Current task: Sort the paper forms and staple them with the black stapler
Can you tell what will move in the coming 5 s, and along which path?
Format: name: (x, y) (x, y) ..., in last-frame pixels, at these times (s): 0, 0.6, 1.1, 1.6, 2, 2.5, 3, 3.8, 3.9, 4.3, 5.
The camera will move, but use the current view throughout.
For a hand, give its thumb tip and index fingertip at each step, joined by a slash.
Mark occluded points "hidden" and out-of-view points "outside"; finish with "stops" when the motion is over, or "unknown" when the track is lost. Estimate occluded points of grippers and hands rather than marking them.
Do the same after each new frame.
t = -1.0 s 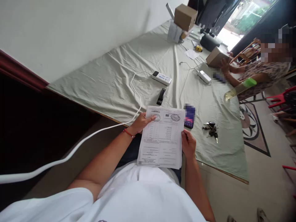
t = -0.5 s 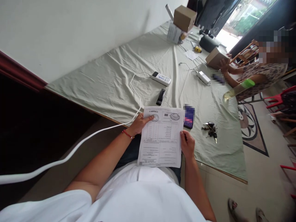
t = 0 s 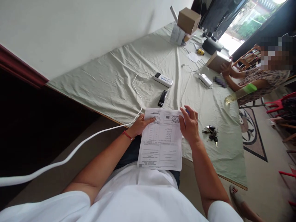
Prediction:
stack of printed paper forms: (161, 138) (160, 139) (158, 138) (157, 139) (159, 139) (162, 135) (161, 138) (166, 126) (165, 128) (161, 141) (162, 137)
left hand: (157, 119)/(157, 118) (155, 118)/(158, 120) (154, 115)/(157, 120) (152, 111)/(154, 121) (152, 110)/(155, 121) (149, 107)/(153, 115) (148, 107)/(154, 114) (156, 124)/(158, 128) (157, 126)/(158, 131) (153, 138)/(154, 140) (148, 130)/(156, 133)
right hand: (181, 116)/(180, 108) (175, 113)/(172, 112) (159, 111)/(155, 108) (157, 111)/(154, 111) (172, 112)/(174, 117) (177, 124)/(176, 120) (172, 133)/(170, 131) (177, 126)/(176, 126) (178, 127)/(176, 127) (176, 136)/(174, 139) (177, 133)/(176, 135)

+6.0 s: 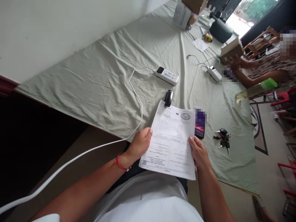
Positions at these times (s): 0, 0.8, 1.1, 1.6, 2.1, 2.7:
stack of printed paper forms: (170, 140) (167, 145) (167, 145) (167, 146) (171, 148) (162, 148)
left hand: (154, 129)/(152, 137) (152, 134)/(152, 143) (152, 134)/(153, 143) (153, 134)/(152, 142) (154, 134)/(152, 142) (148, 140)/(144, 149)
right hand: (189, 136)/(185, 136) (161, 89)/(162, 85) (159, 90)/(159, 88) (160, 92)/(158, 91) (160, 94)/(157, 93) (174, 111)/(171, 103)

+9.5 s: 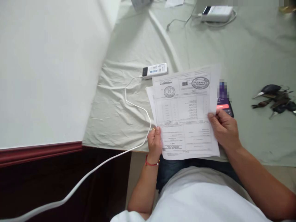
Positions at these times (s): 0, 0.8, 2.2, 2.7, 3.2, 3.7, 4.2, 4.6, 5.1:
stack of printed paper forms: (185, 115) (192, 109) (183, 120) (194, 109) (182, 122) (182, 122) (191, 112) (184, 121) (182, 123)
right hand: (208, 114)/(206, 116) (218, 112)/(218, 115) (206, 117)/(205, 111) (219, 113)/(220, 116) (205, 118)/(204, 116) (203, 118)/(205, 112) (212, 117)/(210, 116) (203, 118)/(202, 115) (200, 120)/(200, 116)

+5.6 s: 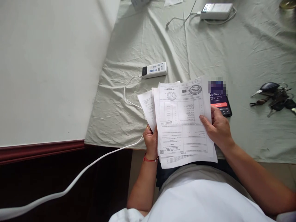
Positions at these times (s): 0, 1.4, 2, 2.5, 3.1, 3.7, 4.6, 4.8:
stack of printed paper forms: (182, 121) (189, 112) (184, 120) (183, 121) (182, 119) (180, 117) stops
left hand: (159, 124)/(158, 122) (152, 122)/(157, 123) (151, 123)/(159, 125) (155, 123)/(158, 121) (156, 123)/(158, 120) (152, 122)/(155, 120) stops
right hand: (201, 116)/(203, 107) (207, 113)/(205, 107) (202, 115)/(199, 111) (200, 117)/(198, 116) (202, 116)/(199, 113) (202, 115)/(203, 115) (205, 115)/(203, 115) (207, 115)/(204, 116)

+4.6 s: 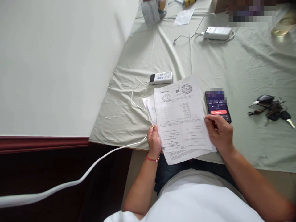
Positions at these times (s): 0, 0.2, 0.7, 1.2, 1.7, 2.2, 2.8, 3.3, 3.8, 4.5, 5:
stack of printed paper forms: (180, 120) (181, 119) (181, 122) (181, 125) (185, 124) (191, 96) (187, 117) (189, 138) (192, 152) (199, 157) (198, 157)
left hand: (156, 124)/(160, 121) (155, 123)/(159, 122) (160, 125)/(159, 121) (162, 125)/(161, 122) (162, 136)/(161, 128) (162, 129)/(152, 113) (172, 144)/(165, 132) (175, 147)/(180, 144) (168, 147)/(169, 144) (172, 147)/(175, 141) (173, 147)/(178, 145)
right hand: (206, 120)/(203, 120) (207, 120)/(205, 121) (206, 122)/(204, 123) (203, 123)/(201, 123) (205, 135)/(198, 124) (203, 127)/(196, 115) (201, 139)/(191, 128) (206, 135)/(201, 140) (202, 144)/(201, 151) (216, 136)/(207, 129) (212, 121)/(208, 110)

